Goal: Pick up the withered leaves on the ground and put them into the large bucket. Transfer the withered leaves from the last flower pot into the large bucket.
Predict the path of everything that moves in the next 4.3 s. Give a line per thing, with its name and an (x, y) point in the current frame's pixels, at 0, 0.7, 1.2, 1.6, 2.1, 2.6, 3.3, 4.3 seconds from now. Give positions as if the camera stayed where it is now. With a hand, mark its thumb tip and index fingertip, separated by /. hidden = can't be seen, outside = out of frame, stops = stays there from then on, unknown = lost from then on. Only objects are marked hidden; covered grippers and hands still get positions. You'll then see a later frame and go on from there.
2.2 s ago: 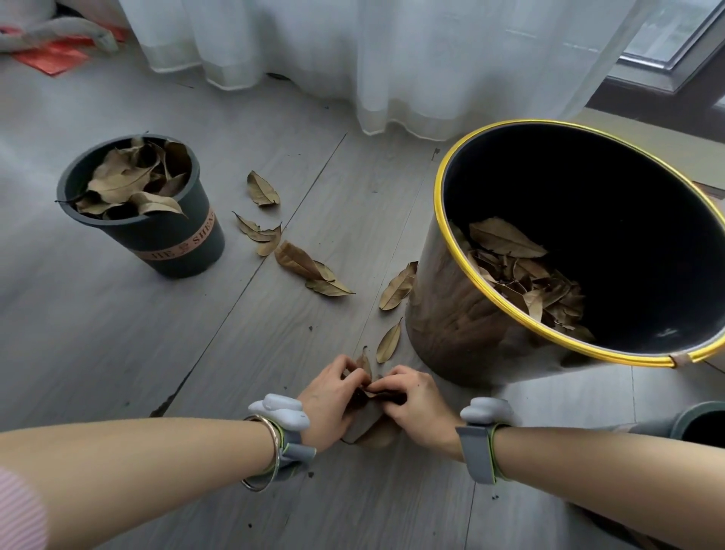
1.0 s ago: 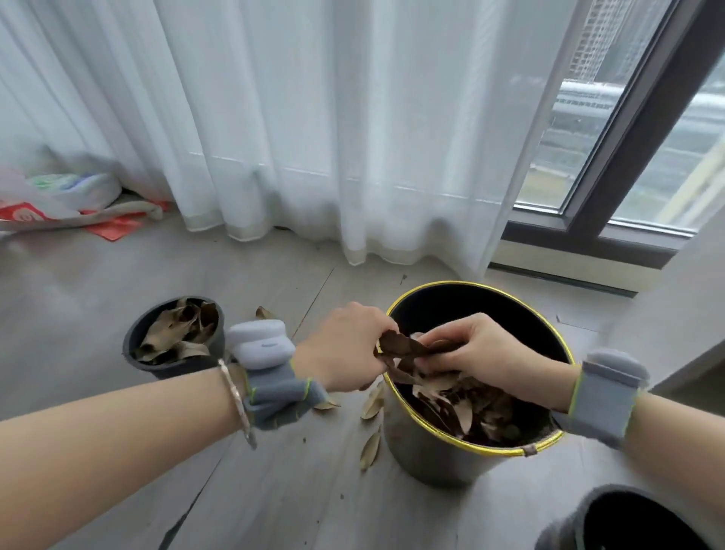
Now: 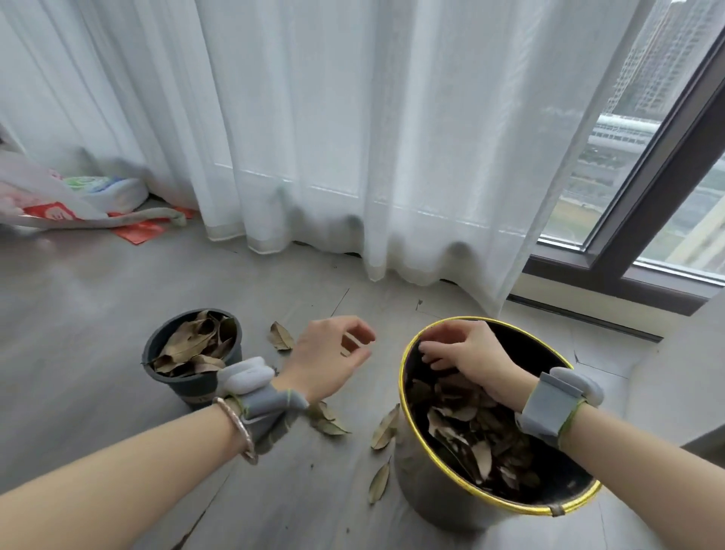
small dark green flower pot: (193, 357) (199, 359) (249, 378) (305, 420) (305, 428) stops
handful of withered leaves: (190, 340) (190, 340) (190, 340) (190, 340) (311, 393) (305, 397) (294, 368) (492, 382)
left hand: (377, 347)/(384, 341) (155, 366)/(148, 369) (216, 390)/(207, 379) (263, 424)/(255, 413) (316, 408)/(303, 364) (298, 397)/(301, 373) (288, 365)/(289, 352) (484, 369)/(488, 354)
right hand: (425, 351)/(421, 344) (240, 345)/(246, 348) (292, 374)/(290, 378) unknown

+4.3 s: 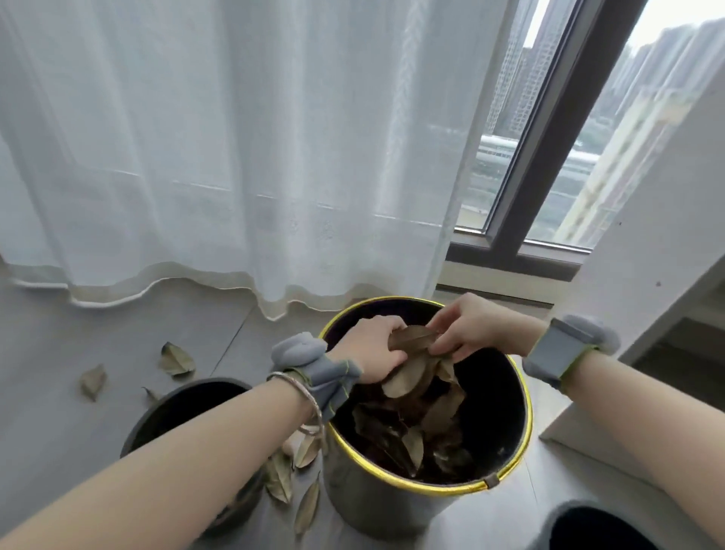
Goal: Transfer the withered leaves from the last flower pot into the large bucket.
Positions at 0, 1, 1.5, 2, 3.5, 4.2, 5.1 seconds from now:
handful of withered leaves: (416, 358) (393, 403) hidden hidden hidden hidden hidden
handful of withered leaves: hidden hidden (184, 451) (200, 451) (422, 428) (391, 411) hidden
left hand: (406, 349)/(410, 333) (342, 328)/(354, 326) (173, 484)/(195, 412) (197, 467)/(199, 427) (409, 417)/(419, 407) (372, 390)/(384, 385) (184, 436)/(194, 401)
right hand: (431, 351)/(419, 337) (378, 326)/(375, 320) (189, 470)/(208, 424) (217, 459)/(214, 442) (444, 424)/(434, 419) (418, 392)/(400, 387) (216, 428)/(217, 395)

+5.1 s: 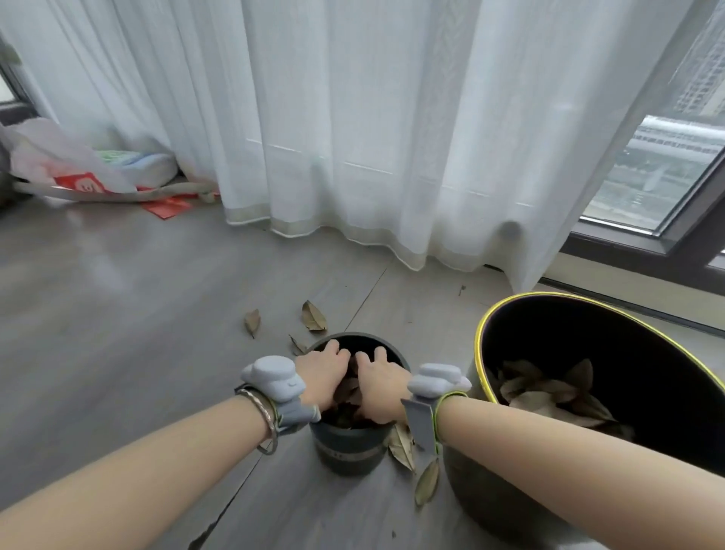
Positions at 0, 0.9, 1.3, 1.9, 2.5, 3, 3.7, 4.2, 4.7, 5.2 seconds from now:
handful of withered leaves: (350, 392) (350, 374) (379, 337) (428, 314) (664, 411) (612, 440) (565, 434) hidden hidden hidden
handful of withered leaves: hidden hidden hidden hidden hidden hidden hidden hidden (352, 405) (385, 360)
left hand: (334, 386)/(342, 357) (349, 371)/(352, 360) (376, 327)/(376, 324) (408, 301)/(402, 303) (631, 394)/(627, 392) (581, 439)/(571, 404) (388, 366)/(384, 357) (339, 416)/(335, 406) (341, 402)/(346, 394) (369, 354)/(372, 348)
right hand: (363, 386)/(362, 356) (352, 377)/(357, 359) (385, 330)/(389, 310) (432, 305)/(424, 292) (665, 411)/(652, 403) (631, 433)/(610, 422) (441, 310)/(436, 311) (367, 420)/(366, 398) (371, 402)/(359, 396) (399, 363)/(382, 351)

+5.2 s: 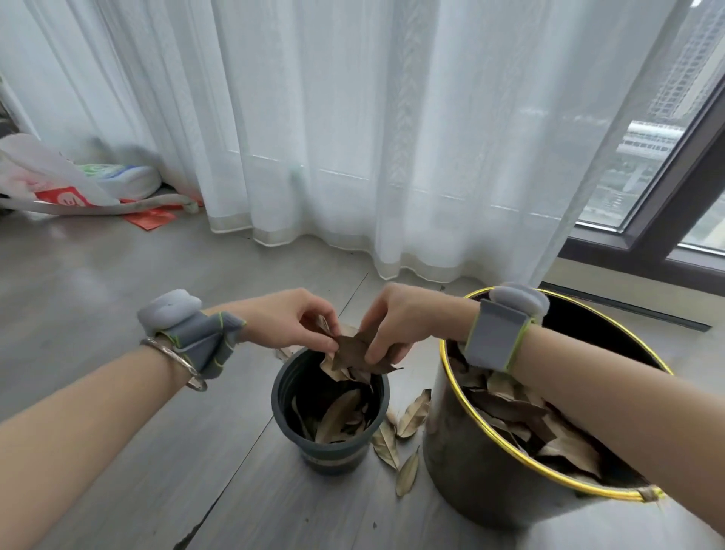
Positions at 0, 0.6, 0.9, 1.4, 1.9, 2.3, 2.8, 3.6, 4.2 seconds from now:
handful of withered leaves: (356, 354) (544, 367) (534, 419) (512, 404) hidden hidden hidden hidden hidden
handful of withered leaves: hidden hidden hidden hidden hidden hidden (332, 402) (360, 319) (528, 346)
left hand: (340, 349)/(343, 343) (518, 364)/(521, 359) (513, 410)/(518, 406) (493, 380)/(507, 388) (349, 377)/(345, 363) (308, 411)/(309, 412) (319, 411)/(327, 401) (359, 333)/(361, 321) (521, 361)/(517, 354)
right hand: (368, 356)/(353, 346) (557, 385)/(536, 371) (537, 427)/(525, 416) (527, 395)/(512, 385) (342, 369)/(353, 367) (347, 412)/(344, 394) (348, 397)/(340, 395) (383, 324)/(378, 316) (538, 370)/(532, 360)

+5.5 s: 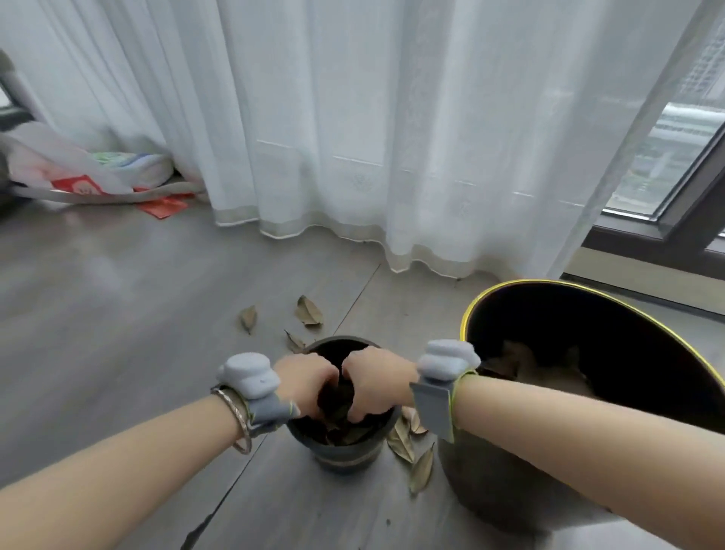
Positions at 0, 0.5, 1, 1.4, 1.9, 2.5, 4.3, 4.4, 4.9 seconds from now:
handful of withered leaves: hidden hidden (337, 377) (361, 339) (545, 315) (593, 437) hidden hidden hidden
left hand: (332, 405)/(335, 383) (326, 396)/(326, 398) (337, 390)/(340, 377) (359, 342)/(363, 336) (533, 318)/(537, 316) (578, 441)/(574, 427) (322, 406)/(324, 404) (325, 406)/(326, 404) (329, 391)/(329, 381)
right hand: (346, 410)/(349, 386) (360, 403)/(356, 399) (346, 379)/(344, 366) (372, 351)/(371, 347) (560, 336)/(535, 321) (629, 454)/(606, 435) (359, 411)/(355, 401) (360, 405)/(354, 402) (351, 380)/(338, 370)

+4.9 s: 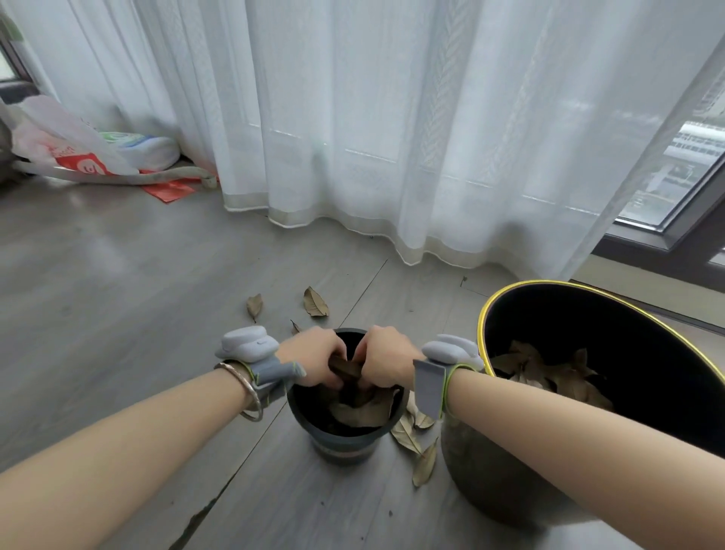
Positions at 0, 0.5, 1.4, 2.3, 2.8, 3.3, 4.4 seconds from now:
handful of withered leaves: (353, 383) (384, 343) (556, 403) (547, 397) (542, 393) stops
left hand: (342, 381)/(341, 371) (369, 333)/(364, 323) (548, 400)/(546, 378) (381, 358)/(383, 346) (334, 391)/(336, 371) (338, 392)/(335, 389) (477, 287)/(469, 268)
right hand: (365, 370)/(351, 360) (386, 332)/(369, 314) (580, 411)/(553, 393) (408, 352)/(398, 350) (366, 391)/(358, 359) (370, 388)/(365, 384) (477, 282)/(473, 279)

